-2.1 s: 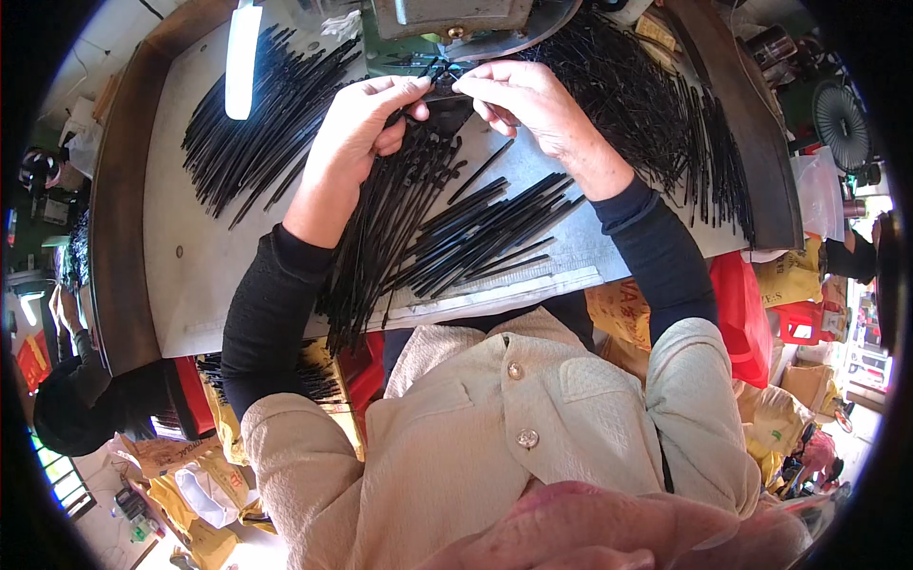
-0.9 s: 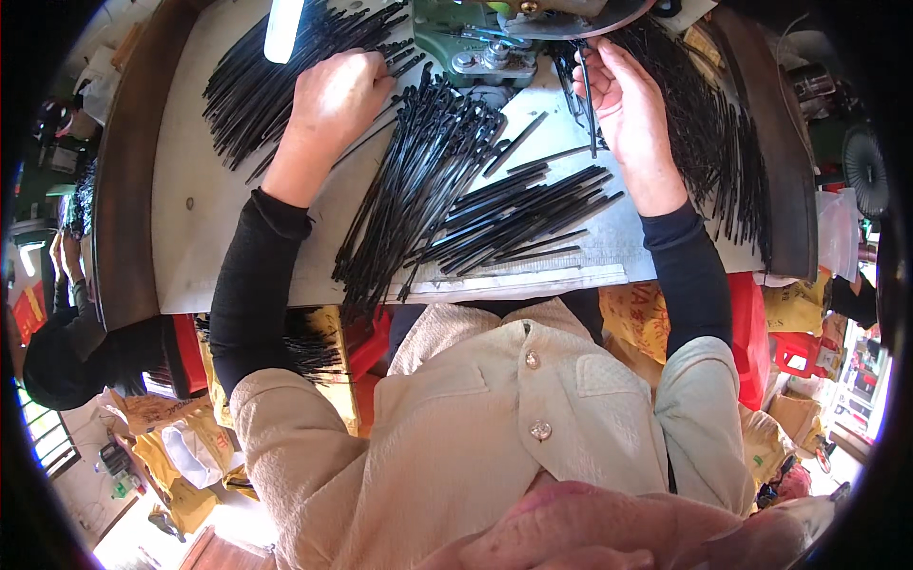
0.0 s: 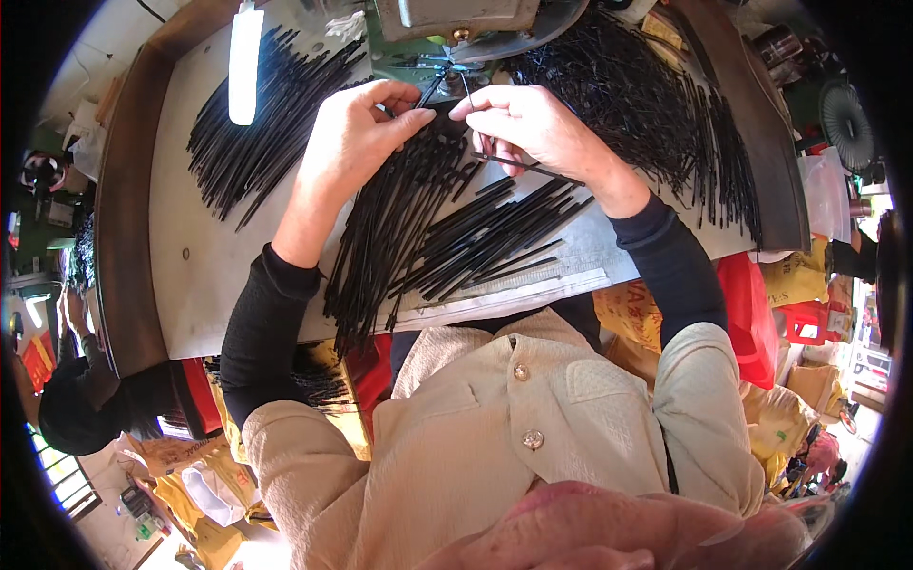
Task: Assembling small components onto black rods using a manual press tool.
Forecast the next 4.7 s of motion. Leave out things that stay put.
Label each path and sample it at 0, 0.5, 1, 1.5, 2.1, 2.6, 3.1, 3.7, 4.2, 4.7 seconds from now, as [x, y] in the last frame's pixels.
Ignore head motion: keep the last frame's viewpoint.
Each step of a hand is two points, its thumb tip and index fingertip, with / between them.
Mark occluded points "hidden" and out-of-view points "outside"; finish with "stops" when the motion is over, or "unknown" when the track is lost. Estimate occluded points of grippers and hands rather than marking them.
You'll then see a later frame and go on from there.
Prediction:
short black rod: [528, 168] [528, 165] [526, 164] [505, 140] [479, 110] [498, 99] [493, 61] [498, 61] [499, 60] [485, 130]
thin hooked black wire: [469, 103] [472, 99] [468, 101] hidden hidden hidden [537, 123] [537, 124] hidden hidden
long black channel rod: [425, 97] [428, 93] [428, 95] [436, 98] [451, 141] [455, 122] [420, 82] [426, 74] [429, 76] [461, 131]
left hand: [428, 116]/[413, 96] [429, 114]/[415, 97] [432, 114]/[423, 111] [442, 113]/[438, 121] [467, 154]/[452, 170] [466, 137]/[460, 157] [413, 78]/[416, 94] [418, 70]/[424, 86] [421, 74]/[425, 86] [452, 122]/[444, 137]
right hand: [476, 120]/[458, 123] [477, 113]/[459, 118] [471, 116]/[453, 122] [457, 160]/[447, 171] [487, 119]/[467, 118] [494, 113]/[471, 108] [515, 62]/[503, 64] [522, 59]/[507, 60] [530, 58]/[511, 57] [478, 136]/[475, 110]

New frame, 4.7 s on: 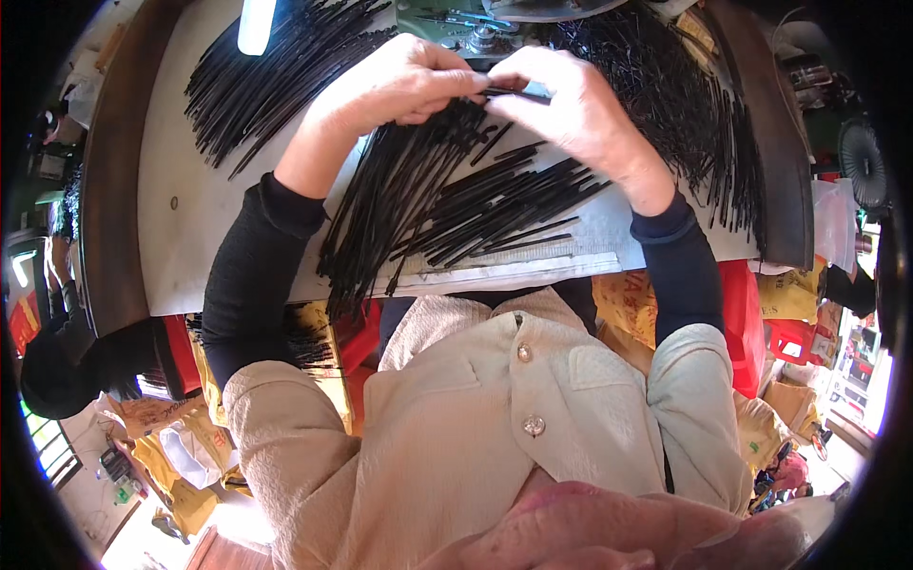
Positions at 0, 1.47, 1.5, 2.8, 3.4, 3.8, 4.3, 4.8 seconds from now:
short black rod: [514, 94] [530, 161] [531, 162] [533, 166] [547, 187] [548, 185] [547, 182] [543, 174]
long black channel rod: [488, 91] [518, 140] [519, 140] [522, 145] [516, 151] [515, 145] [516, 141] [514, 129]
thin black rib with fitting: hidden hidden hidden [399, 123] [428, 94] [444, 85] [447, 79] [449, 74]
left hand: [482, 80]/[469, 96] [416, 78]/[400, 77] [415, 78]/[400, 80] [413, 90]/[397, 79] [448, 56]/[446, 53] [463, 55]/[468, 42] [467, 47]/[472, 38] [476, 34]/[477, 24]
right hand: [506, 99]/[505, 72] [509, 122]/[487, 102] [508, 123]/[486, 104] [505, 124]/[485, 105] [503, 125]/[482, 104] [503, 119]/[484, 100] [504, 113]/[486, 96] [506, 92]/[490, 77]

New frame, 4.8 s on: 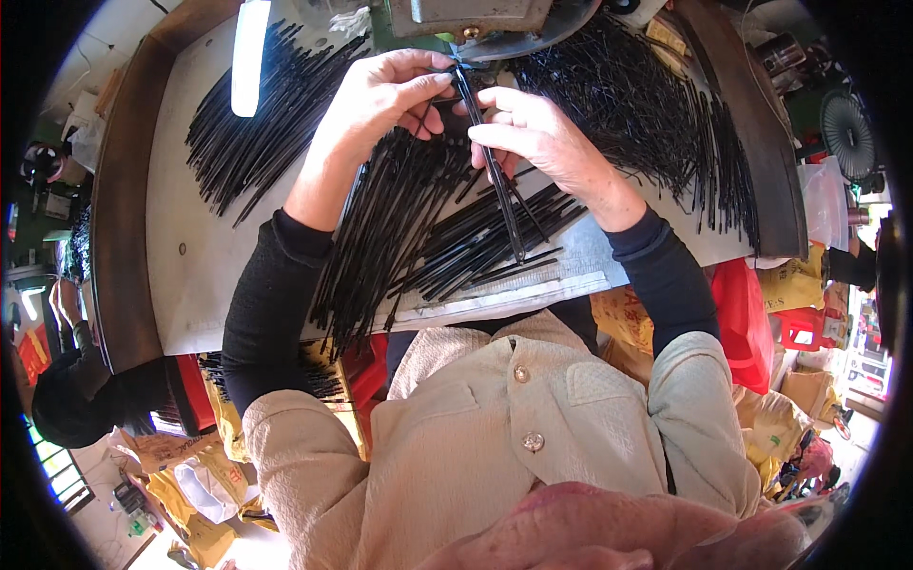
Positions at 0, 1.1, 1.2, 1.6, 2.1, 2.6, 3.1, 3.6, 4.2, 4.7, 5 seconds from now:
long black channel rod: [492, 164] [505, 162] [508, 163] [508, 160] [508, 160] [570, 182] [703, 83] hidden hidden hidden hidden
thin black rib with fitting: [427, 117] [427, 130] [430, 145] [432, 147] [427, 150] [553, 172] hidden hidden hidden hidden hidden
short black rod: hidden hidden hidden hidden hidden [482, 168] [506, 144] [498, 134] [513, 156] [479, 120] [472, 113]
thin hooked black wire: hidden hidden hidden hidden hidden hidden hidden hidden hidden [532, 128] [517, 111]
left hand: [447, 76]/[449, 65] [450, 76]/[451, 82] [451, 78]/[455, 85] [451, 78]/[456, 95] [453, 75]/[453, 99] [477, 119]/[463, 127] [494, 153]/[480, 144] [498, 163]/[485, 152] [499, 164]/[487, 153] [473, 138]/[467, 126] [466, 123]/[461, 124]
right hand: [481, 129]/[466, 116] [483, 115]/[475, 118] [479, 114]/[470, 116] [472, 108]/[464, 111] [471, 99]/[462, 107] [527, 113]/[506, 117] [705, 108]/[712, 90] [573, 103]/[575, 89] [549, 99]/[542, 89] [545, 124]/[543, 114] [530, 118]/[529, 107]

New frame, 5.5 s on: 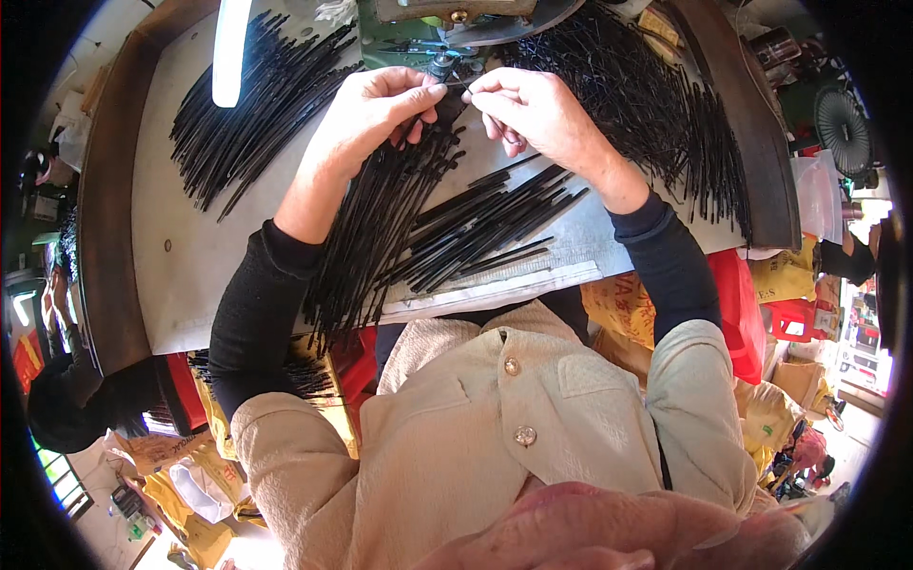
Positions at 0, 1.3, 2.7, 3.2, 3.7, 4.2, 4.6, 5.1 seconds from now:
short black rod: [434, 78] [435, 65] [523, 117] [514, 151] [517, 149] [516, 148] [518, 151] [495, 120]
thin hooked black wire: [459, 83] [455, 67] [497, 79] [463, 89] [462, 86] [464, 89] [462, 90] [485, 99]
long black channel rod: hidden hidden [359, 76] [416, 82] [415, 81] [414, 81] [417, 82] [431, 92]
left hand: [442, 90]/[441, 95] [429, 71]/[432, 74] [345, 94]/[337, 86] [411, 103]/[398, 91] [411, 101]/[398, 85] [410, 102]/[397, 80] [419, 100]/[405, 100] [440, 105]/[435, 115]
right hand: [481, 101]/[471, 104] [476, 79]/[459, 89] [507, 61]/[482, 64] [471, 109]/[452, 99] [472, 102]/[451, 96] [471, 103]/[451, 97] [472, 104]/[451, 100] [448, 145]/[434, 153]

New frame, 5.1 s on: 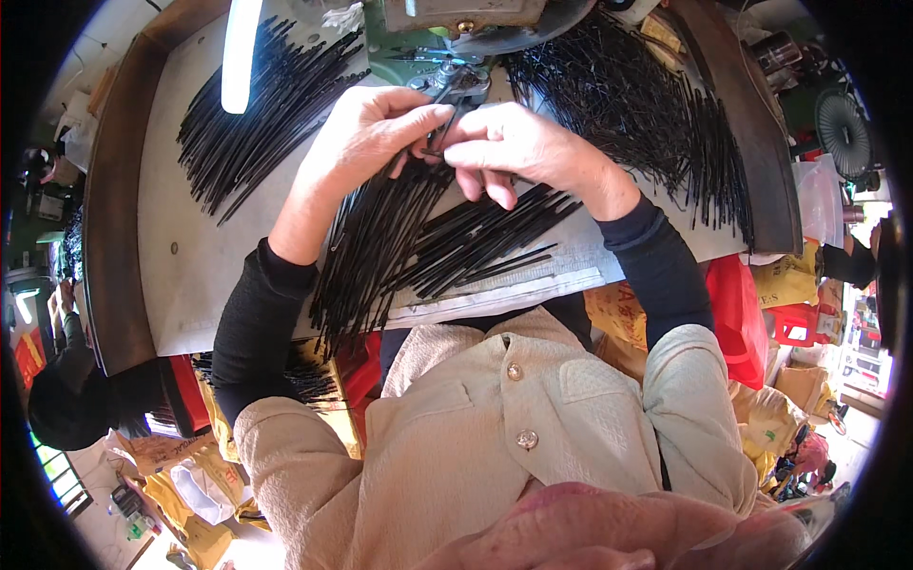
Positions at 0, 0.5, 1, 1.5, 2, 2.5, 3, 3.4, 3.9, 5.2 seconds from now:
short black rod: [498, 127] [474, 98] [489, 62] [491, 59] [492, 57] [491, 56] [485, 59] [488, 57] [487, 57] [488, 183]
thin hooked black wire: [488, 107] [509, 116] [528, 125] [529, 120] [530, 121] [527, 120] [522, 119] [524, 118] [523, 118] hidden
long black channel rod: [435, 100] [446, 126] [418, 77] [423, 71] [423, 70] [422, 69] [418, 71] [421, 69] [421, 67] [475, 167]
left hand: [445, 113]/[440, 123] [450, 138]/[439, 150] [408, 82]/[412, 99] [410, 70]/[417, 85] [408, 69]/[416, 84] [409, 68]/[416, 85] [406, 67]/[412, 86] [409, 70]/[411, 86] [412, 68]/[411, 86] [376, 125]/[364, 128]
right hand: [453, 152]/[438, 160] [485, 106]/[465, 106] [519, 58]/[500, 56] [524, 54]/[507, 50] [522, 55]/[506, 50] [518, 55]/[501, 49] [514, 54]/[498, 50] [515, 55]/[499, 51] [514, 56]/[499, 55] [452, 155]/[439, 150]

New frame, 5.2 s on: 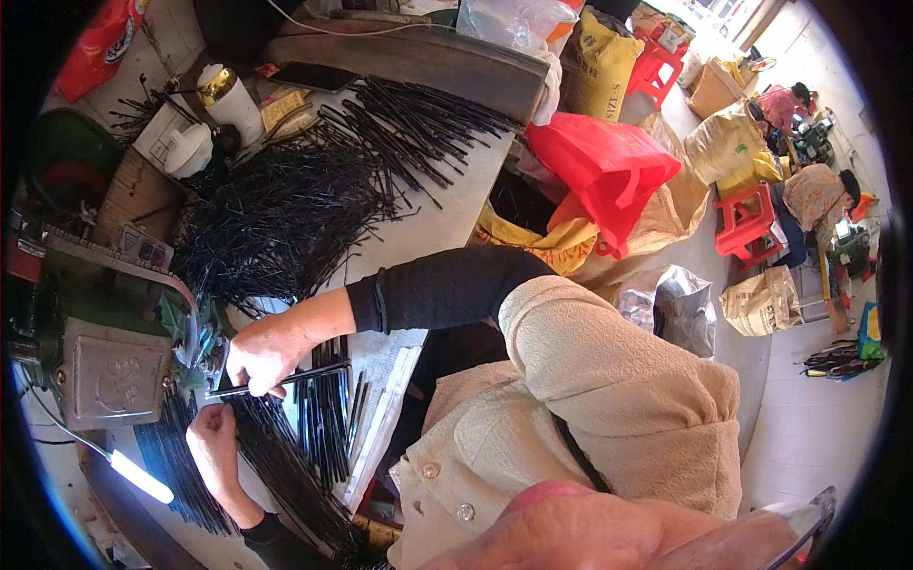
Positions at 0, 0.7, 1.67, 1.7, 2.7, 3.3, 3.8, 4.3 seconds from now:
thin black rib with fitting: hidden hidden [223, 401] [223, 400] [226, 406] [246, 407] stops
left hand: [226, 408]/[225, 414] [201, 390]/[209, 384] [201, 379]/[199, 359] [200, 378]/[198, 357] [197, 369]/[213, 367] stops
right hand: [260, 395]/[256, 394] [257, 390]/[244, 385] [236, 377]/[231, 373] [234, 375]/[229, 371] [230, 367]/[238, 369] [221, 367]/[227, 367] [216, 369]/[223, 371] [216, 375]/[226, 379]

